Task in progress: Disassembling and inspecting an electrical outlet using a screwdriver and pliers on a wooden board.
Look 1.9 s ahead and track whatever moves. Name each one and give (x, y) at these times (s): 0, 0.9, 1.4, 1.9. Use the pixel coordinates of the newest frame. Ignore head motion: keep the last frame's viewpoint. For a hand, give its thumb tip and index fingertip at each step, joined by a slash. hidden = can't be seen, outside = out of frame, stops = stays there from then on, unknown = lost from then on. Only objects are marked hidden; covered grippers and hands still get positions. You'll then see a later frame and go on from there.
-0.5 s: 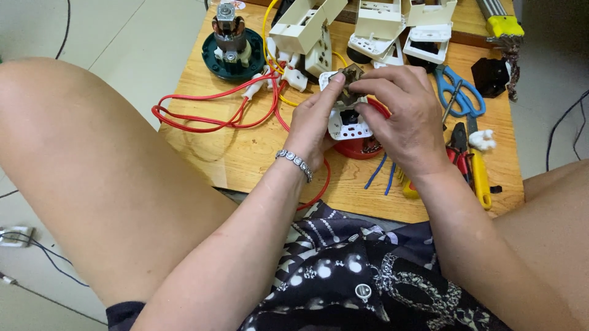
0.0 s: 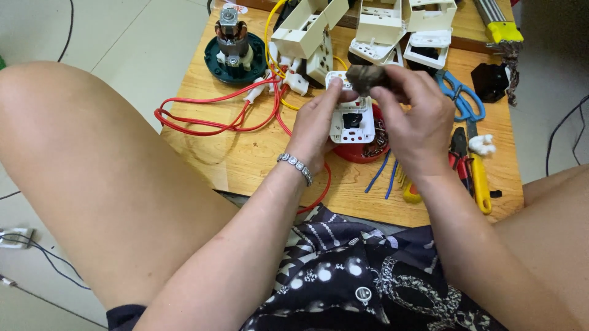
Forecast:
translucent gray socket module: (364, 77) (373, 91) (368, 94) (365, 92)
left hand: (335, 82)/(355, 97) (354, 112)/(343, 84) (371, 115)/(348, 84) (369, 102)/(344, 84)
right hand: (378, 90)/(383, 67) (391, 89)/(389, 92) (384, 92)/(381, 93) (382, 92)/(379, 92)

